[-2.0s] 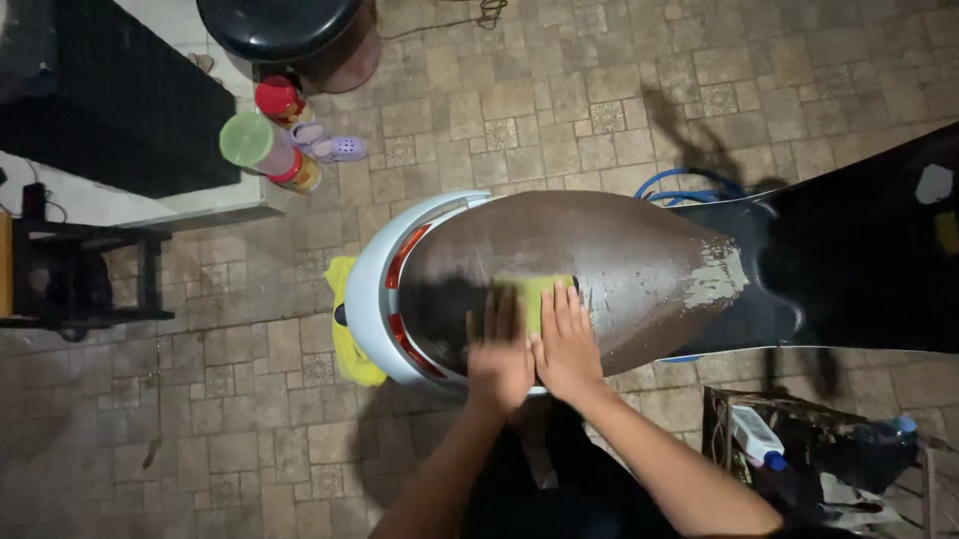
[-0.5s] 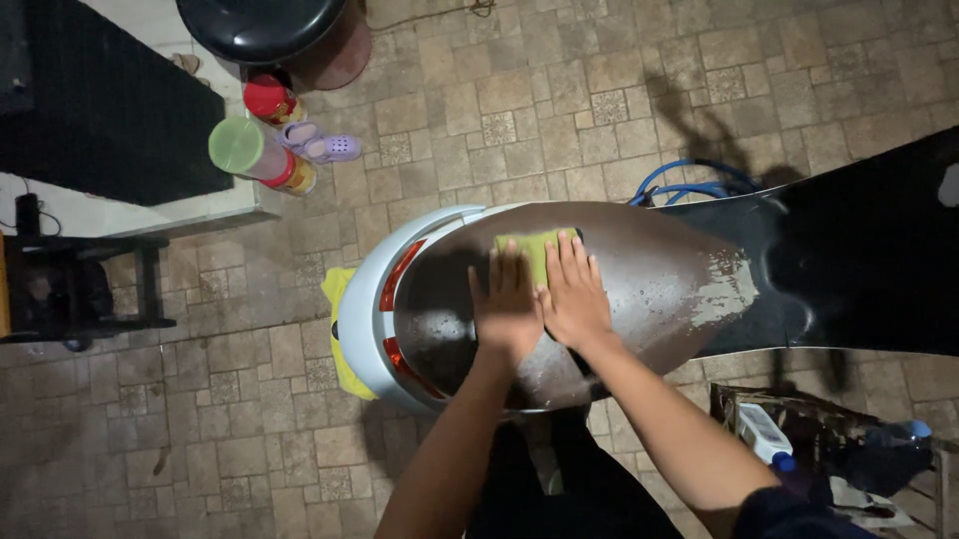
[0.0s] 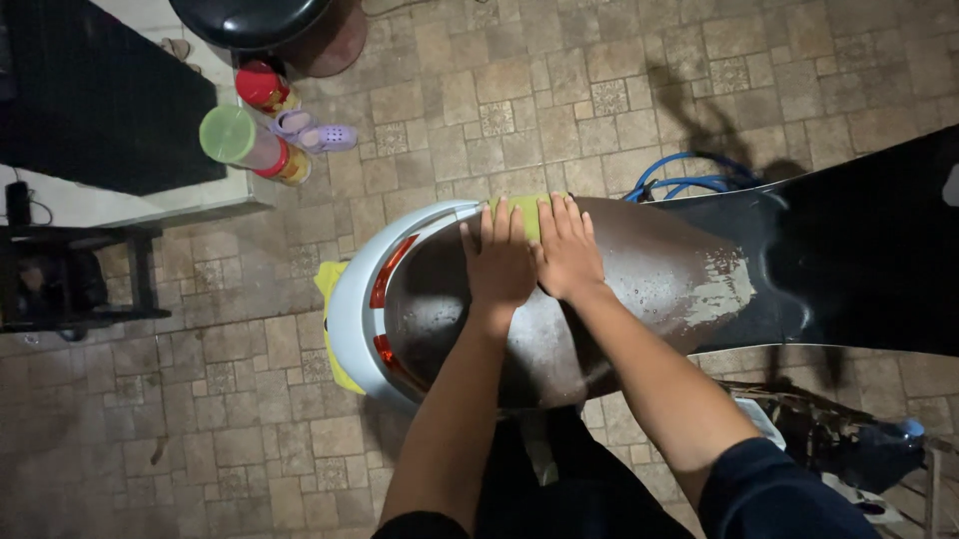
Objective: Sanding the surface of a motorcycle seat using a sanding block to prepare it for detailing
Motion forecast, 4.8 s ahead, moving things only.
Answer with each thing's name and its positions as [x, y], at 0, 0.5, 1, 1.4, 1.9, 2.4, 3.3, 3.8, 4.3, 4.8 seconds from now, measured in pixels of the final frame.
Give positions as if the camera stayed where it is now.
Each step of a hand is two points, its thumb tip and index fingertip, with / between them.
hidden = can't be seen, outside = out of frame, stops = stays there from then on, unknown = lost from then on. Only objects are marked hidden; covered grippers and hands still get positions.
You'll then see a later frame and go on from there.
yellow-green sanding block: [530, 219] [536, 238] [555, 327] [555, 331] [557, 329] [555, 255] [546, 219] [552, 246] [567, 344] [568, 343]
left hand: [531, 246]/[516, 210] [534, 272]/[522, 235] [553, 372]/[542, 326] [552, 377]/[541, 333] [554, 374]/[544, 328] [557, 289]/[543, 255] [547, 247]/[534, 208] [548, 285]/[538, 244] [562, 388]/[557, 343] [564, 392]/[558, 347]
right hand: [531, 243]/[542, 204] [536, 268]/[548, 228] [555, 361]/[566, 317] [553, 369]/[568, 323] [552, 368]/[568, 321] [555, 289]/[568, 244] [546, 245]/[558, 206] [551, 277]/[562, 237] [563, 383]/[578, 337] [563, 383]/[579, 336]

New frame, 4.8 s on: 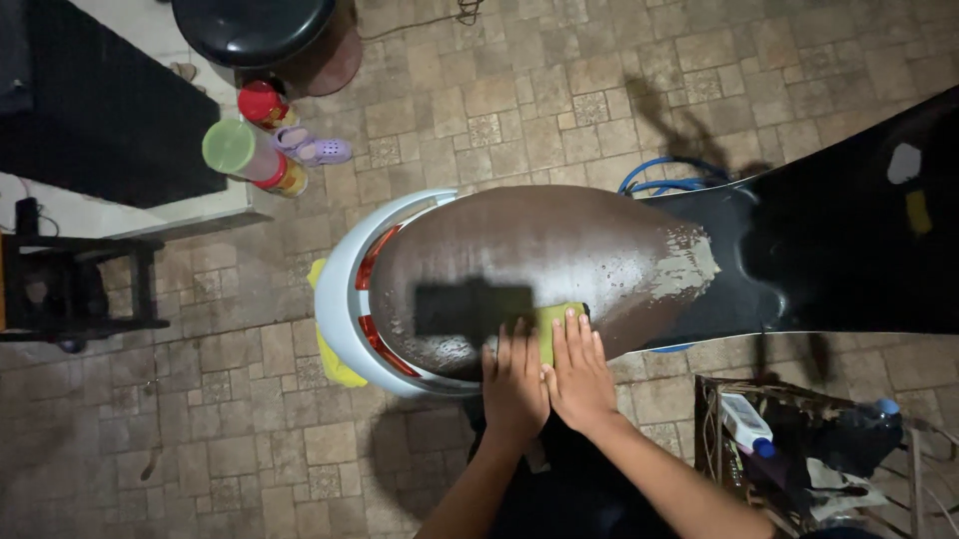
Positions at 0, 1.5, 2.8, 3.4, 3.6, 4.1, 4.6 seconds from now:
yellow-green sanding block: [545, 328] [519, 220] [547, 315] [545, 304] [543, 288] [529, 221] [522, 197]
left hand: [543, 374]/[534, 330] [521, 242]/[506, 210] [541, 357]/[537, 321] [544, 346]/[534, 308] [542, 328]/[533, 289] [532, 253]/[521, 220] [527, 218]/[513, 189]
right hand: [544, 369]/[556, 322] [521, 241]/[529, 207] [547, 355]/[558, 309] [545, 343]/[556, 297] [542, 323]/[552, 282] [531, 253]/[539, 209] [524, 219]/[532, 188]

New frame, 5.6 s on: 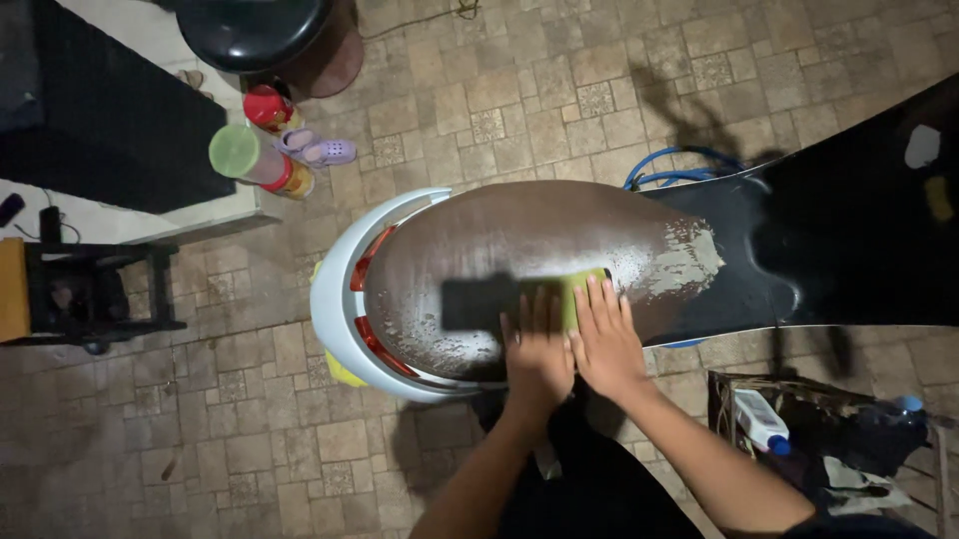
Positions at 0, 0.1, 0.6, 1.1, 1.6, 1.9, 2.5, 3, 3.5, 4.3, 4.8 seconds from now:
yellow-green sanding block: [566, 298] [570, 305] [570, 308] [573, 282] [560, 208] [555, 212] [557, 220] [569, 293] [583, 329] [569, 282] [552, 241]
left hand: [571, 342]/[557, 299] [572, 351]/[558, 307] [570, 355]/[559, 311] [571, 330]/[560, 281] [561, 235]/[549, 200] [565, 237]/[546, 206] [562, 261]/[548, 220] [571, 334]/[557, 295] [585, 370]/[575, 333] [570, 318]/[562, 282] [555, 267]/[543, 238]
right hand: [570, 334]/[576, 289] [572, 342]/[580, 298] [569, 345]/[579, 300] [573, 317]/[580, 274] [564, 233]/[569, 201] [563, 230]/[563, 203] [564, 244]/[568, 209] [571, 324]/[577, 282] [582, 368]/[592, 321] [572, 317]/[574, 271] [558, 269]/[558, 229]

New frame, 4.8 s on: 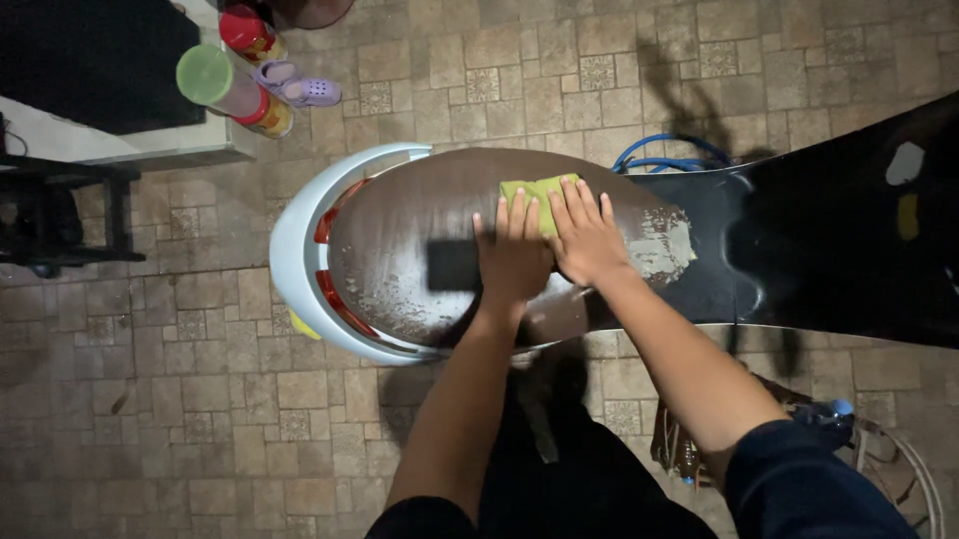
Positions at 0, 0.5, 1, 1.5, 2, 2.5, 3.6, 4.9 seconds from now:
yellow-green sanding block: [544, 205] [545, 177] [548, 170] [551, 209] [562, 278] [564, 283] [551, 191] [552, 181]
left hand: [544, 234]/[535, 200] [549, 200]/[538, 167] [550, 200]/[540, 166] [556, 255]/[540, 214] [558, 320]/[554, 280] [557, 318]/[559, 286] [547, 219]/[543, 184] [552, 212]/[542, 180]
right hand: [546, 236]/[553, 194] [549, 199]/[556, 170] [551, 193]/[559, 166] [557, 242]/[564, 199] [558, 319]/[570, 272] [563, 324]/[570, 276] [551, 212]/[564, 179] [556, 205]/[564, 174]

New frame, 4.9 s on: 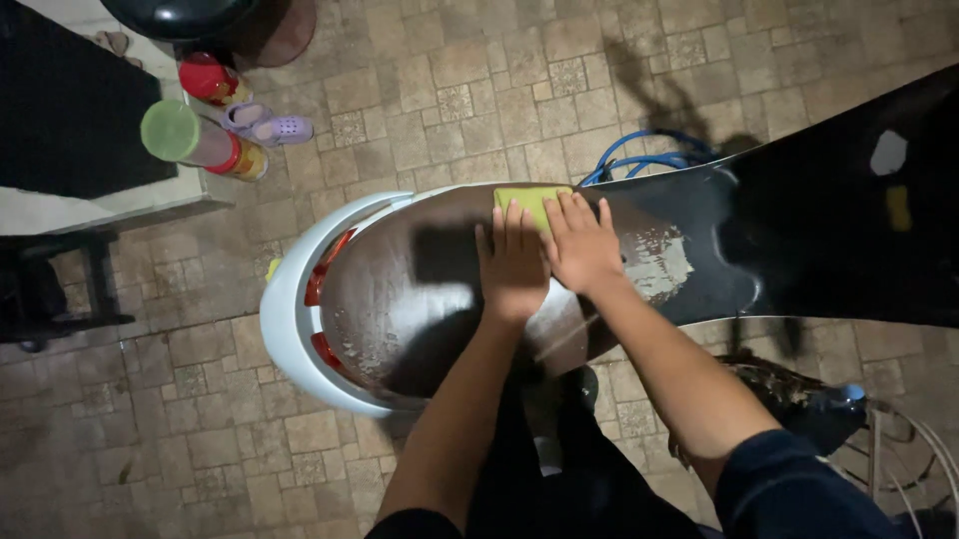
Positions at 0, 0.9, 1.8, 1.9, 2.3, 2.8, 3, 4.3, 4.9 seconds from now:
yellow-green sanding block: [536, 211] [561, 290] [553, 221] [548, 214] [541, 204] [544, 206] [546, 202] [560, 251] [557, 227]
left hand: [540, 243]/[526, 212] [565, 330]/[551, 292] [554, 249]/[545, 219] [552, 239]/[542, 211] [558, 219]/[534, 203] [557, 215]/[538, 201] [556, 222]/[540, 198] [562, 290]/[550, 257] [563, 260]/[548, 229]
right hand: [543, 234]/[547, 201] [560, 324]/[569, 279] [554, 244]/[567, 208] [552, 233]/[561, 205] [564, 219]/[555, 200] [569, 223]/[561, 210] [557, 218]/[560, 201] [559, 286]/[573, 241] [560, 254]/[570, 213]

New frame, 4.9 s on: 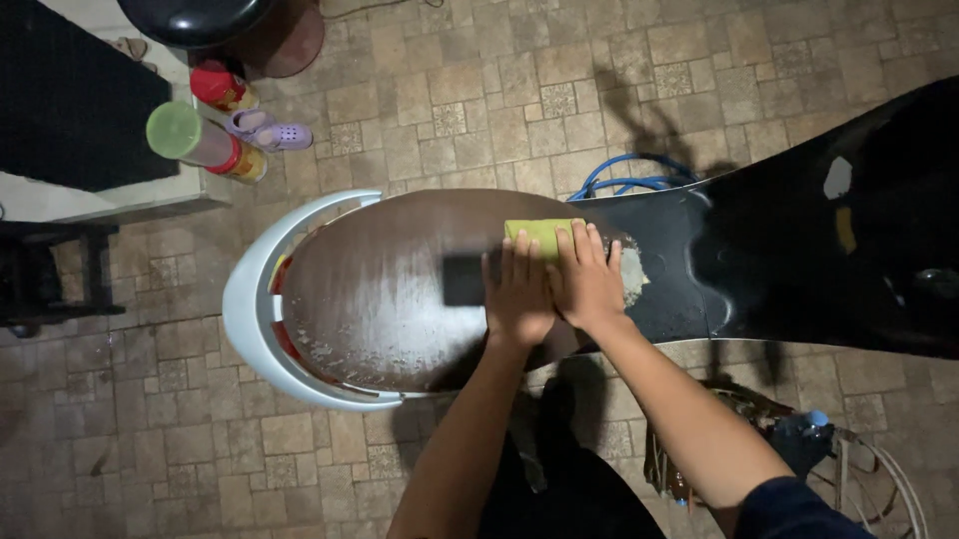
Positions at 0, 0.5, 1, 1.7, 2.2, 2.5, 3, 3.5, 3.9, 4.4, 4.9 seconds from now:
yellow-green sanding block: [545, 244] [541, 216] [540, 205] [547, 231] [554, 271] [553, 270] [553, 252] [546, 218] [546, 212] [552, 229] [565, 266]
left hand: [550, 276]/[537, 245] [548, 245]/[532, 215] [552, 225]/[538, 204] [553, 262]/[539, 232] [555, 318]/[545, 282] [554, 315]/[544, 283] [551, 287]/[543, 253] [554, 240]/[542, 220] [558, 234]/[543, 214] [559, 262]/[545, 231] [563, 310]/[555, 277]
right hand: [548, 270]/[560, 231] [545, 236]/[550, 220] [562, 229]/[560, 205] [556, 257]/[566, 222] [552, 309]/[566, 262] [552, 307]/[566, 261] [553, 279]/[569, 240] [559, 230]/[563, 218] [563, 226]/[567, 217] [561, 253]/[572, 219] [560, 306]/[579, 261]

